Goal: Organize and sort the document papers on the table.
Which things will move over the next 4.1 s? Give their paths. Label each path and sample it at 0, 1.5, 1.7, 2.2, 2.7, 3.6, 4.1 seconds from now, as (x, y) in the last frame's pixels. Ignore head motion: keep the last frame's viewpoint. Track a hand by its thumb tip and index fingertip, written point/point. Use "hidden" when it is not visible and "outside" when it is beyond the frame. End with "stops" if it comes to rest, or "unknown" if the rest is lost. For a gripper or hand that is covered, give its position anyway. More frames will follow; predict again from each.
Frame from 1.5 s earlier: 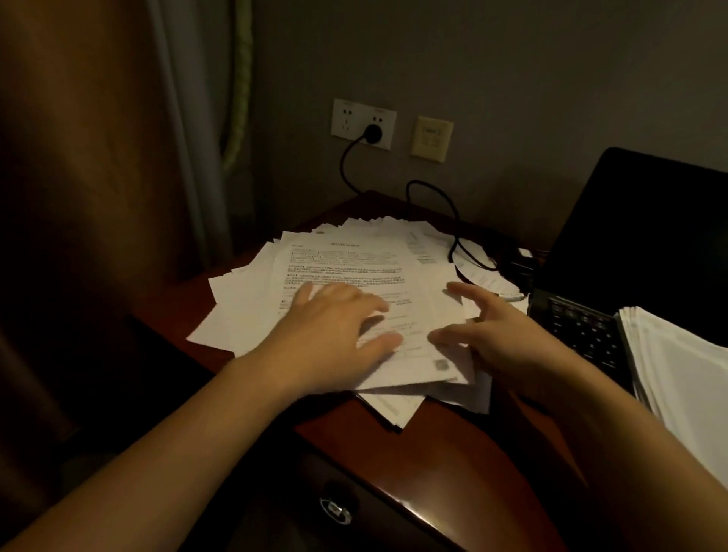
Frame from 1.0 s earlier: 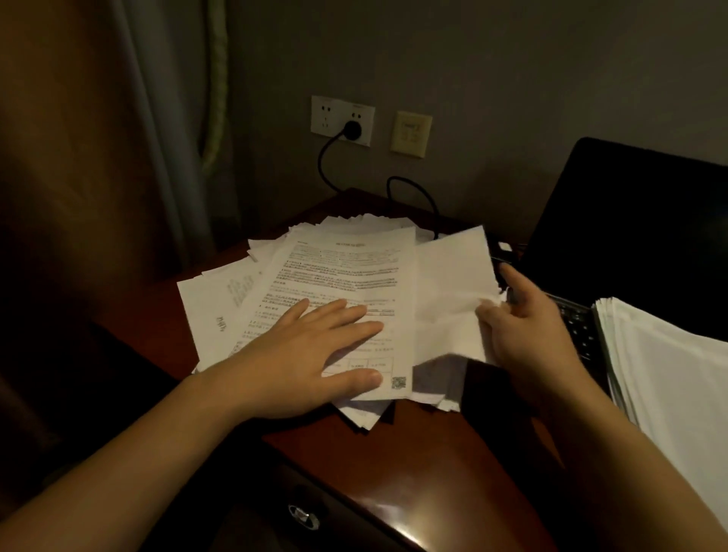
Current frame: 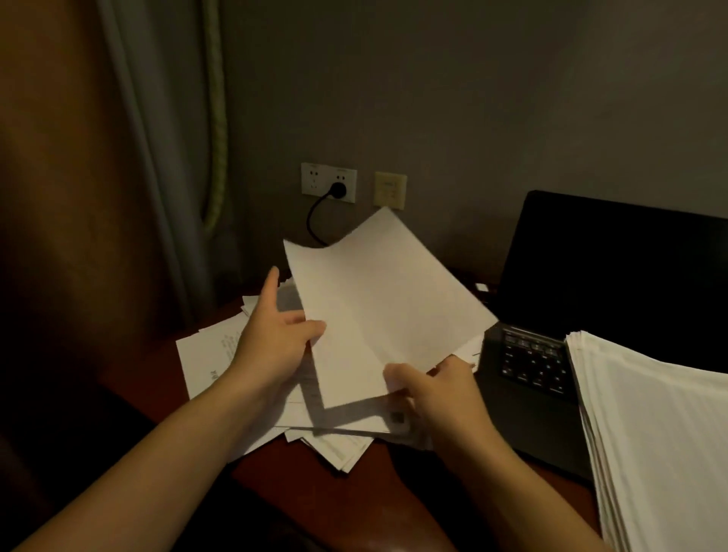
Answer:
bunch of white printed documents: (381, 307) (390, 379) (394, 377) (394, 372) (397, 359) (420, 330) (413, 347)
left hand: (325, 323)/(277, 269) (265, 353)/(216, 322) (276, 350)/(239, 314) (300, 346)/(280, 323) (268, 313)/(265, 314) (350, 303)/(351, 298) (393, 288)/(402, 306)
right hand: (391, 374)/(402, 383) (436, 372)/(444, 360) (438, 373)/(444, 363) (444, 368)/(446, 360) (454, 358)/(459, 346) (473, 345)/(467, 339) (460, 363)/(460, 332)

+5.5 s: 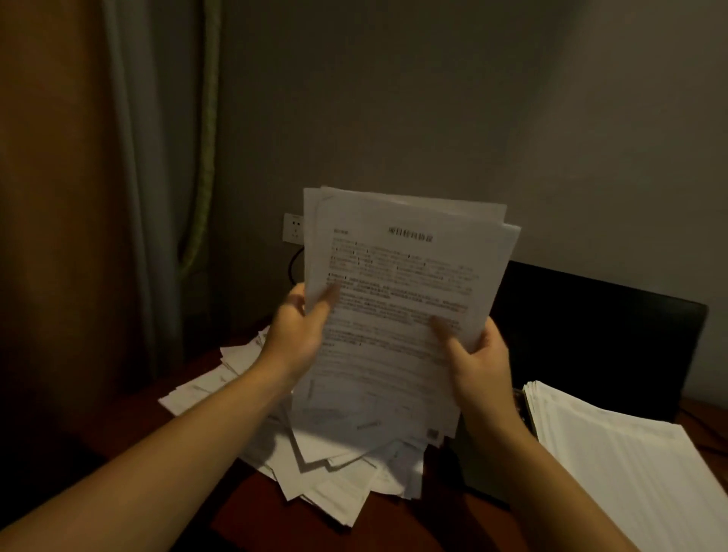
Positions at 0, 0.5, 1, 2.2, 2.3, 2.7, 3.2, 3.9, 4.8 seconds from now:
bunch of white printed documents: (392, 321) (400, 318) (500, 399) (633, 514) (618, 478) stops
bunch of white printed documents: hidden hidden (320, 373) (320, 373) (320, 373) (320, 373) (314, 384) (304, 418) (297, 434)
left hand: (334, 284)/(334, 280) (349, 347)/(344, 342) (458, 389)/(467, 382) (587, 482)/(574, 459) (586, 486)/(569, 443) (447, 429)/(430, 382) (345, 466)/(323, 404) (339, 376)/(325, 373) (345, 391)/(342, 347)
right hand: (436, 319)/(445, 307) (426, 362)/(427, 349) (553, 417)/(550, 404) (726, 538)/(722, 532) (726, 537)/(716, 528) (486, 454)/(482, 446) (380, 411)/(384, 385) (356, 416)/(364, 414) (371, 400)/(370, 383)

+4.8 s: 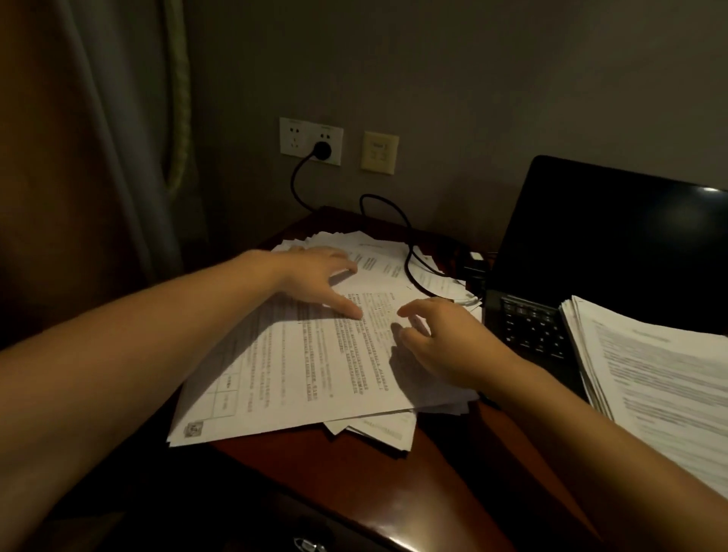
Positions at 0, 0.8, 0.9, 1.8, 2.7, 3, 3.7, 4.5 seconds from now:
bunch of white printed documents: (313, 359) (300, 409) (297, 404) (408, 347) (444, 260) (436, 276) (464, 229) (492, 311)
left hand: (365, 315)/(357, 269) (298, 321)/(303, 315) (290, 313)/(298, 299) (351, 274)/(343, 276) (381, 229)/(371, 195) (372, 249)/(355, 243) (401, 240)/(390, 227) (437, 306)/(446, 292)
right hand: (397, 323)/(393, 305) (414, 330)/(432, 288) (419, 321)/(446, 286) (474, 311)/(468, 306) (518, 271)/(518, 256) (518, 274)/(509, 272) (512, 273)/(532, 252) (552, 329)/(553, 308)

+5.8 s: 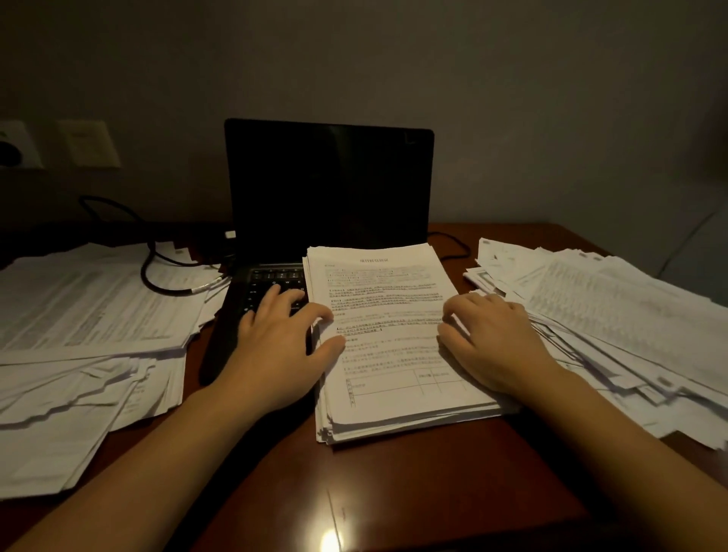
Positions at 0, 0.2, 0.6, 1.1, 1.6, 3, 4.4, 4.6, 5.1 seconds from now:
bunch of white printed documents: (389, 330) (371, 314) stops
bunch of white printed documents: (97, 302) (97, 302) (97, 302) (119, 318) (87, 339) (97, 342) (121, 358) (120, 358) (103, 355)
left hand: (342, 332)/(332, 307) (329, 333)/(310, 286) (109, 334)/(80, 295) (23, 375)/outside outside outside/(2, 371) outside outside (2, 460)/(16, 349)
right hand: (438, 320)/(444, 320) (397, 310)/(402, 283) (202, 334)/(205, 276) (77, 372)/(93, 346) (112, 335)/(126, 299) (34, 397)/(88, 312) (53, 384)/(100, 306) outside/(36, 321) (61, 430)/(94, 312)

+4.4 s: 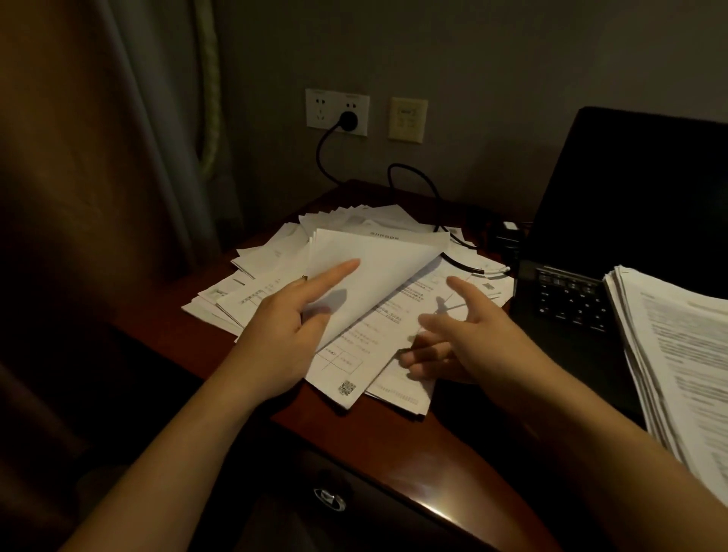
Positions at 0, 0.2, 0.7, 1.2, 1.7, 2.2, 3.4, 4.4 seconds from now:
bunch of white printed documents: (364, 302) (364, 301) (362, 293) (377, 297) (375, 296) (374, 296) (376, 296) (400, 315)
left hand: (331, 299)/(353, 248) (325, 300)/(354, 271) (414, 372)/(407, 283) (395, 330)/(404, 294) (386, 315)/(391, 259) (386, 321)/(396, 263) (395, 331)/(369, 226) (345, 278)/(355, 259)
right hand: (414, 320)/(441, 265) (374, 345)/(407, 263) (428, 363)/(443, 270) (431, 318)/(466, 261) (443, 326)/(471, 259) (441, 317)/(474, 257) (449, 308)/(475, 234) (461, 300)/(520, 203)

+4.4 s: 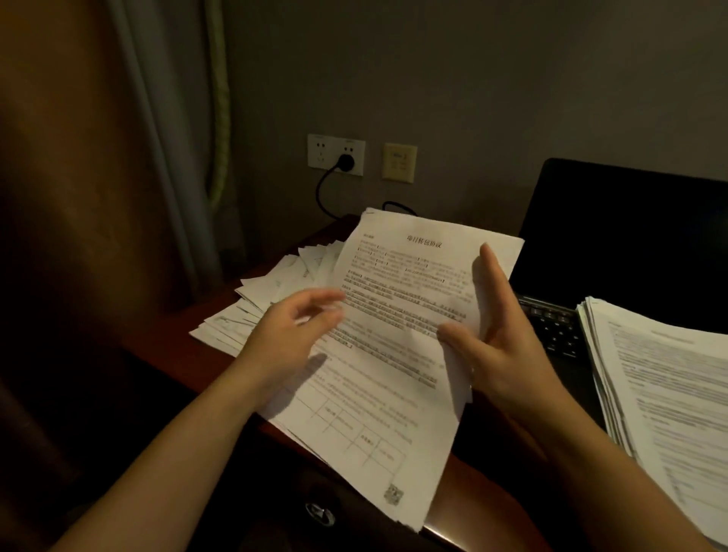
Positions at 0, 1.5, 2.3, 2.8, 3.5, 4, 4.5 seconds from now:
bunch of white printed documents: (389, 341) (636, 367) (671, 419) (691, 389) stops
white sheets printed with dense tables: hidden (351, 298) (351, 298) (351, 298) (381, 306) (361, 320) (332, 344)
left hand: (338, 307)/(347, 291) (598, 362)/(619, 302) (698, 425)/(651, 380) (474, 330)/(453, 305) (353, 305)/(331, 282) (326, 317)/(306, 286) (347, 333)/(338, 299)
right hand: (439, 328)/(487, 244) outside outside (544, 361)/(542, 362) (441, 308)/(448, 299) (413, 335)/(416, 316) (435, 319)/(434, 313)

